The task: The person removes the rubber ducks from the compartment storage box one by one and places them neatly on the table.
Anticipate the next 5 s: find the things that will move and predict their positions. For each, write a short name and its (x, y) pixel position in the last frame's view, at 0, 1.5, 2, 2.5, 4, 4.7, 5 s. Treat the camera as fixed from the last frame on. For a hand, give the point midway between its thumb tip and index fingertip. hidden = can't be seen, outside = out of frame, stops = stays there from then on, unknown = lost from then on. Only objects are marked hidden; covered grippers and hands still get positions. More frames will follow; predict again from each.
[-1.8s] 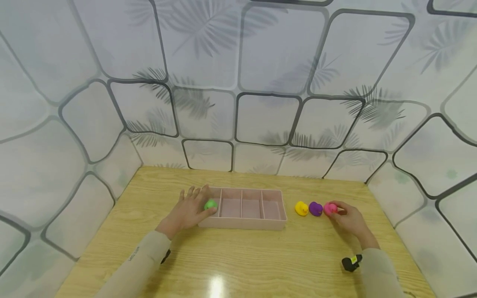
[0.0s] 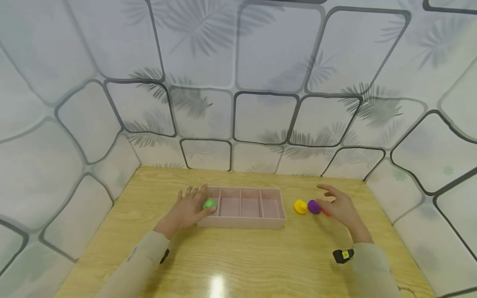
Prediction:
right hand: (317, 192) (243, 191) (232, 194) (224, 196) (208, 202) (206, 205) (205, 206)

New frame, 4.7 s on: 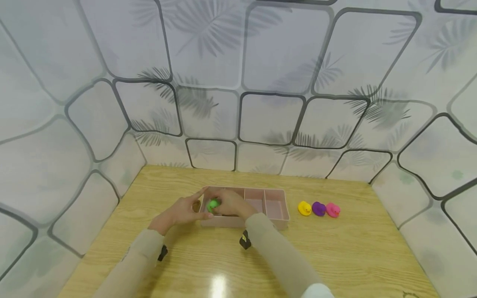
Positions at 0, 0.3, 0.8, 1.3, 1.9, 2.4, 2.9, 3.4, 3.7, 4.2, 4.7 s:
green rubber duck: (213, 205) (213, 205) (213, 205) (213, 205) (214, 201) (214, 196) (218, 195) (227, 196) (233, 195) (241, 194) (251, 192)
right hand: (210, 205) (210, 206) (210, 207) (209, 206) (210, 204) (212, 198) (216, 196) (224, 198) (230, 197) (238, 196) (247, 194)

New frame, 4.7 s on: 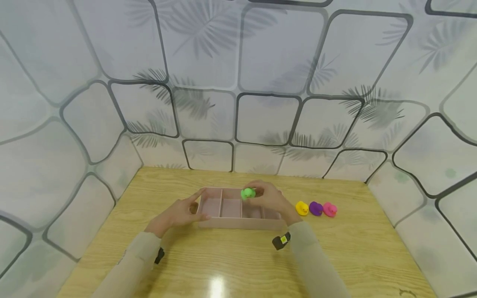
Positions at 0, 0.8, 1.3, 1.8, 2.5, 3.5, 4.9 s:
green rubber duck: (248, 194) (269, 189) (285, 188) (299, 189) (317, 192) (341, 200) (344, 210)
right hand: (245, 195) (267, 190) (282, 188) (297, 188) (316, 191) (340, 199) (345, 209)

